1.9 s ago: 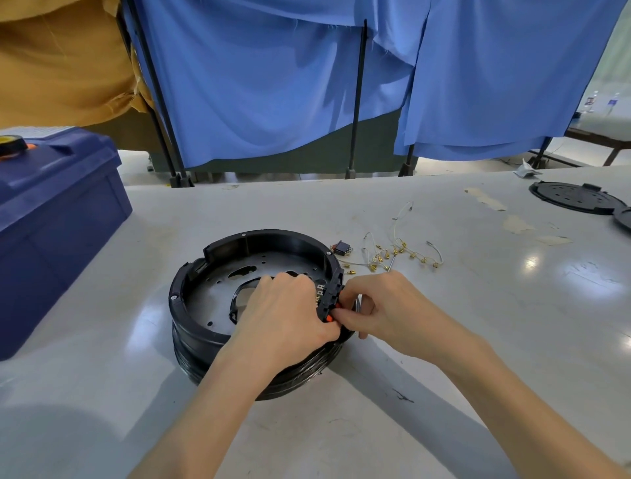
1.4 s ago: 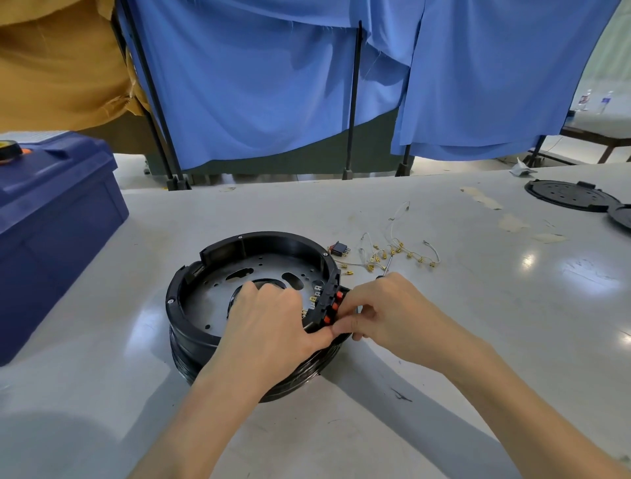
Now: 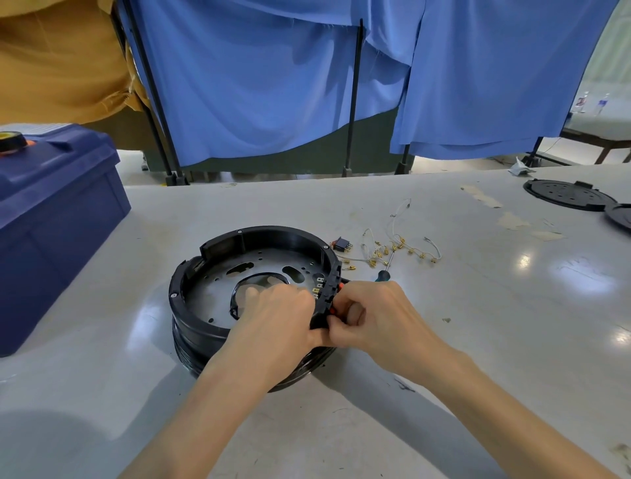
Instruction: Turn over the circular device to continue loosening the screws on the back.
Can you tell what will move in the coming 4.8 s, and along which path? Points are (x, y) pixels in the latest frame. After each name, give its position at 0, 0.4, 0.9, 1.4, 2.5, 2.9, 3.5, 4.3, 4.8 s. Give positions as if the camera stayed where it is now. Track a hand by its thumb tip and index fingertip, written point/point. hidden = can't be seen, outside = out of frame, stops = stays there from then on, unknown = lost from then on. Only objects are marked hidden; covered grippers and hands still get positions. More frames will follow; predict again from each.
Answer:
round black appliance housing: (258, 306) (261, 305) (261, 306) (259, 303) (260, 303) (255, 303) (246, 306) stops
black and red rocker switch: (326, 311) (329, 308) (328, 308) (326, 304) (329, 305) (356, 280) (346, 242) stops
left hand: (341, 321)/(298, 318) (353, 326)/(301, 318) (345, 322)/(305, 316) (330, 312)/(299, 317) (338, 319)/(302, 316) (349, 313)/(306, 314) (355, 302)/(287, 294) (328, 288)/(304, 302) (331, 294)/(299, 307)
right hand: (329, 318)/(339, 322) (332, 308)/(334, 304) (333, 308)/(334, 310) (327, 312)/(333, 306) (336, 307)/(346, 309) (363, 277)/(365, 284) (347, 241)/(353, 240) (331, 299)/(313, 278) (331, 298)/(314, 275)

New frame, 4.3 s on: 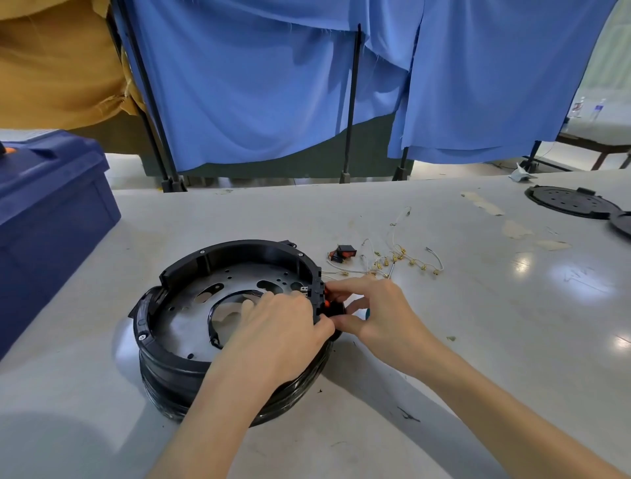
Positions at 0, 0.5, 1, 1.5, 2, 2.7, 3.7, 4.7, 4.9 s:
black and red rocker switch: (333, 308) (335, 309) (334, 308) (330, 307) (326, 307) (330, 307) (329, 307) (337, 255) (335, 253)
left hand: (325, 306)/(299, 322) (329, 312)/(294, 327) (329, 308)/(299, 331) (328, 310)/(302, 331) (333, 314)/(302, 331) (333, 319)/(301, 329) (337, 321)/(302, 333) (326, 319)/(299, 330) (326, 320)/(299, 330)
right hand: (329, 318)/(309, 295) (329, 316)/(311, 292) (328, 317)/(308, 291) (324, 306)/(322, 305) (328, 313)/(329, 312) (324, 318)/(328, 322) (335, 316)/(339, 323) (342, 258)/(350, 270) (341, 255)/(354, 269)

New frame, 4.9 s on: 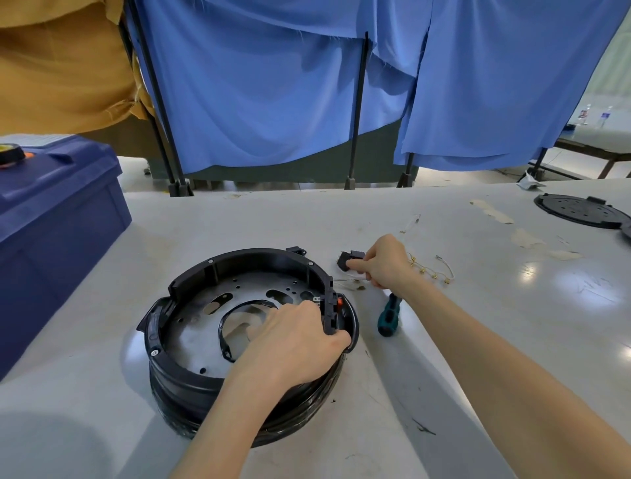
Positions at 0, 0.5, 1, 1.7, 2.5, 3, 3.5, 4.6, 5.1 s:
round black appliance housing: (248, 344) (247, 344) (246, 342) (243, 341) (246, 340) (255, 342) (257, 342) (265, 343) (266, 344)
black and red rocker switch: (339, 302) (339, 303) (337, 299) (337, 301) (339, 302) (344, 306) (346, 309) (351, 312) (353, 313)
left hand: (340, 329)/(313, 339) (356, 322)/(304, 327) (350, 294)/(308, 315) (318, 300)/(322, 303) (330, 303)/(324, 334) (340, 308)/(346, 337) (353, 332)/(319, 335) (356, 334)/(324, 337) (357, 337)/(322, 340)
right hand: (351, 262)/(364, 277) (342, 315)/(336, 307) (345, 313)/(333, 306) (342, 317)/(333, 312) (339, 317)/(339, 309) (348, 326)/(353, 320) (352, 319)/(351, 323) (351, 314)/(356, 325) (361, 318)/(375, 334)

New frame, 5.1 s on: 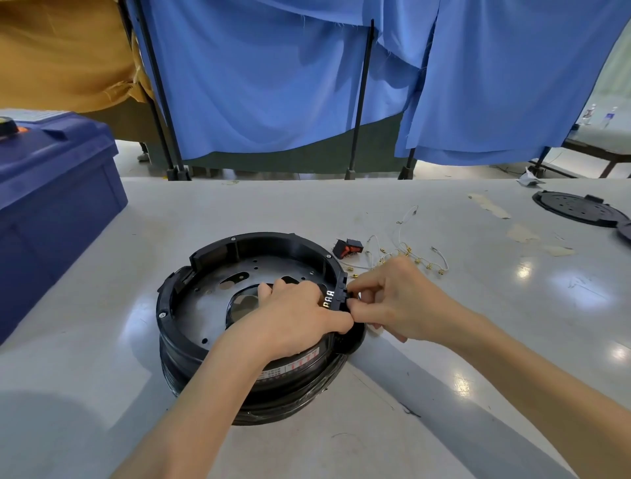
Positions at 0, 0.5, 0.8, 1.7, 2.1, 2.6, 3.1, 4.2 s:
teal-handled screwdriver: hidden hidden (384, 301) (424, 274) (347, 242) (336, 266) (319, 282) (319, 283)
left hand: (348, 321)/(314, 323) (351, 326)/(316, 323) (353, 322)/(314, 324) (328, 284)/(312, 316) (336, 292)/(325, 295) (310, 323)/(312, 306) (305, 306)/(301, 293) (294, 305)/(300, 298)
right hand: (353, 303)/(366, 319) (355, 308)/(355, 321) (375, 259)/(392, 285) (409, 275)/(412, 267) (331, 218)/(313, 232) (322, 211)/(324, 259) (284, 231)/(317, 260) (291, 244)/(313, 268)

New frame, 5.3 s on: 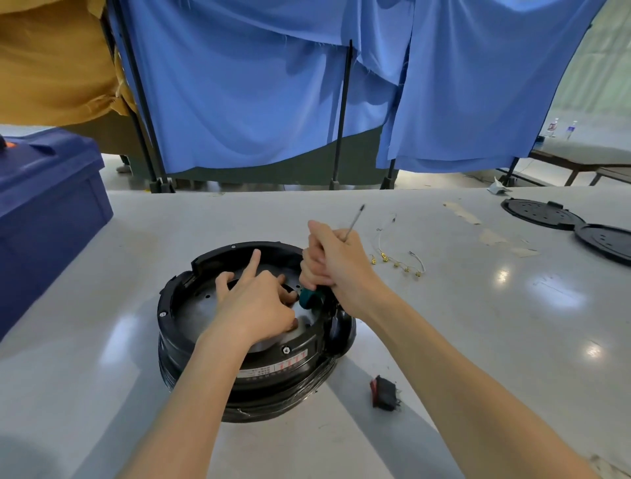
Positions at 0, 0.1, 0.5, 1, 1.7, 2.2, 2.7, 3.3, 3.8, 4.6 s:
round black appliance housing: (254, 329) (254, 330) (254, 329) (253, 330) (257, 329) (257, 322) (265, 323) (356, 293) (344, 291) (329, 318)
teal-handled screwdriver: (318, 274) (323, 269) (388, 275) (404, 322) (404, 281) (361, 271) (398, 326) (425, 229) (428, 258) (441, 292)
black and red rocker switch: (385, 393) (385, 393) (385, 393) (395, 397) (367, 242) (334, 250) (341, 247) stops
left hand: (290, 311)/(300, 290) (292, 312)/(299, 291) (302, 290)/(306, 280) (426, 421)/(391, 372) (333, 257)/(313, 244) (354, 261)/(315, 299) (353, 272)/(329, 286) (385, 164)/(366, 218) (303, 179)/(327, 220) (280, 237)/(254, 267)
right hand: (308, 227)/(328, 257) (323, 213)/(340, 249) (373, 224)/(391, 251) (376, 282)/(382, 297) (363, 237)/(360, 248) (329, 230)/(335, 226) (345, 268)/(355, 298) (381, 183)/(401, 214) (370, 193)/(379, 217) (395, 274)/(420, 266)

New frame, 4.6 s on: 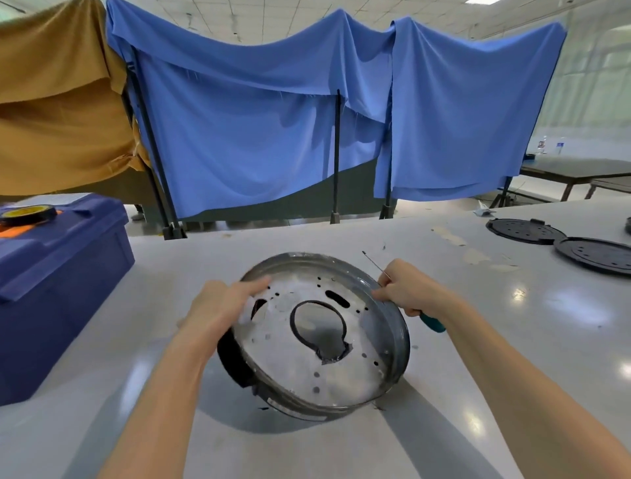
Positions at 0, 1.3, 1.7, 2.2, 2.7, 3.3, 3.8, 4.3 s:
round black appliance housing: (314, 336) (313, 360) (313, 360) (316, 363) (316, 366) stops
teal-handled screwdriver: (417, 310) (346, 269) (325, 262) (365, 249) (360, 251) (333, 247) (327, 249) (328, 249)
left hand: (273, 272)/(255, 299) (347, 284)/(347, 305) (323, 260)/(323, 288) (320, 310)/(321, 299) (319, 310)/(321, 300) (318, 322)/(323, 313) (324, 225)/(337, 214) (340, 221)/(341, 209)
right hand: (378, 297)/(396, 288) (345, 227)/(320, 245) (334, 272)/(315, 247) (350, 248)/(363, 238) (343, 257)/(355, 240) (325, 254)/(327, 231) (326, 260)/(312, 257) (325, 260)/(317, 262)

